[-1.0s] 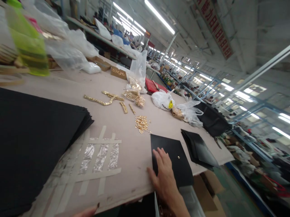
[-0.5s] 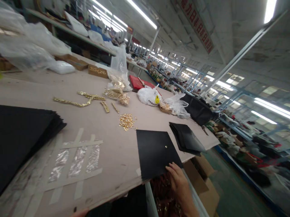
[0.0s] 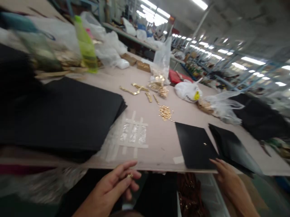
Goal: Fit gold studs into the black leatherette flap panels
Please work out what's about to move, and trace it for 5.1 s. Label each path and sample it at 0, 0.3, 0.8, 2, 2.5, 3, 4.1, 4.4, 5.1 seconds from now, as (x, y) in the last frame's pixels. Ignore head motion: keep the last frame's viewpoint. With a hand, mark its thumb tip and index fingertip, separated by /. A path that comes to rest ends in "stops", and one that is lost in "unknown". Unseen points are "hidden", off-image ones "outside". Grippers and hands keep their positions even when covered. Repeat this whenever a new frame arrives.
black leatherette panel: (68, 115) (68, 115) (68, 115) (39, 181) (44, 177) (41, 171) (144, 138) (137, 139) (137, 142)
handful of gold studs: (130, 176) (117, 181) hidden hidden hidden hidden hidden hidden hidden
gold stud: hidden hidden hidden (46, 148) (30, 151) (23, 145) hidden hidden hidden
left hand: (129, 178)/(134, 166) (120, 182)/(126, 161) (79, 199)/(98, 171) outside/(26, 188) outside outside (121, 170)/(143, 126) (143, 162)/(157, 137) (155, 169)/(156, 141)
right hand: (215, 169)/(208, 160) (151, 183)/(145, 175) (85, 185)/(83, 192) (40, 149)/(52, 149) (30, 153)/(31, 155) (17, 149)/(30, 145) unknown

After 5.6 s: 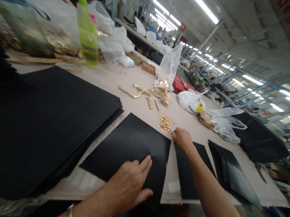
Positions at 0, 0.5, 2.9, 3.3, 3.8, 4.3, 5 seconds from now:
black leatherette panel: (131, 157) (129, 157) (193, 168) (195, 169) (202, 172) (197, 174) (168, 173)
small gold stud cap: (172, 133) (151, 157) (200, 162) (203, 162) (208, 166) (203, 168) (203, 171)
right hand: (175, 133)/(174, 133) (154, 158)/(151, 160) (226, 194)/(221, 188) (219, 184)/(215, 174) (171, 146)/(173, 137) (175, 149)/(176, 144) outside

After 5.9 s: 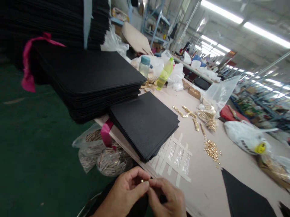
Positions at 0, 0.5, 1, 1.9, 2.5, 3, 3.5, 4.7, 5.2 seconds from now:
black leatherette panel: (145, 122) (145, 122) (145, 122) (145, 122) (145, 122) (143, 123) (142, 151) (157, 152) (183, 166)
handful of gold studs: (142, 181) (137, 175) (131, 169) (119, 172) (120, 177) hidden hidden hidden hidden
gold stud: hidden hidden hidden hidden hidden (147, 123) (143, 143) hidden hidden

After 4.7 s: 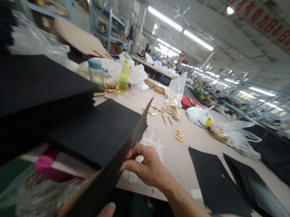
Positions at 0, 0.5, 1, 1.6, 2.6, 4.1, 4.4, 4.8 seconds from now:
black leatherette panel: (118, 166) (157, 163) (157, 163) (157, 163) (155, 161) (220, 175) (218, 177) (221, 178)
small gold stud cap: hidden hidden (183, 144) (164, 164) (162, 171) (213, 174) (212, 171) (214, 172)

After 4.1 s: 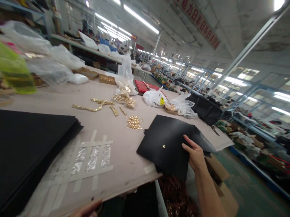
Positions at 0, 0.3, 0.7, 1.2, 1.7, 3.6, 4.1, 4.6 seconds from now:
black leatherette panel: (27, 148) (27, 148) (27, 148) (27, 148) outside (107, 163) hidden hidden
right hand: (180, 145)/(182, 137) (181, 151)/(184, 148) (86, 216)/(82, 209) outside outside (120, 147)/(118, 140) (142, 129)/(141, 129) (142, 129)/(141, 131)

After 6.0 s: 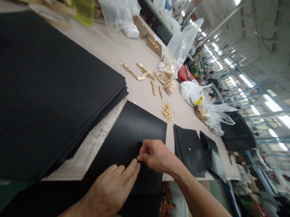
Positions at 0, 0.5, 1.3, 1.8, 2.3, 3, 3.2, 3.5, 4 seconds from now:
black leatherette panel: (131, 154) (156, 178) (162, 154) stops
black leatherette panel: (48, 87) (48, 87) (48, 87) (48, 87) (48, 87) outside outside outside hidden
gold stud: hidden hidden hidden hidden hidden (20, 102) outside outside outside
small gold stud cap: (137, 159) (136, 160) (190, 155) (190, 155) (190, 155) hidden hidden hidden hidden
left hand: (125, 180)/(139, 168) (120, 186)/(139, 180) (124, 182)/(138, 167) (109, 199)/(120, 170) outside/(92, 189) unknown
right hand: (140, 158)/(142, 158) (165, 151)/(167, 138) (193, 170)/(192, 162) (111, 202)/(106, 203) outside (29, 102)/(30, 102) (6, 151)/(1, 160) outside/(10, 169) outside

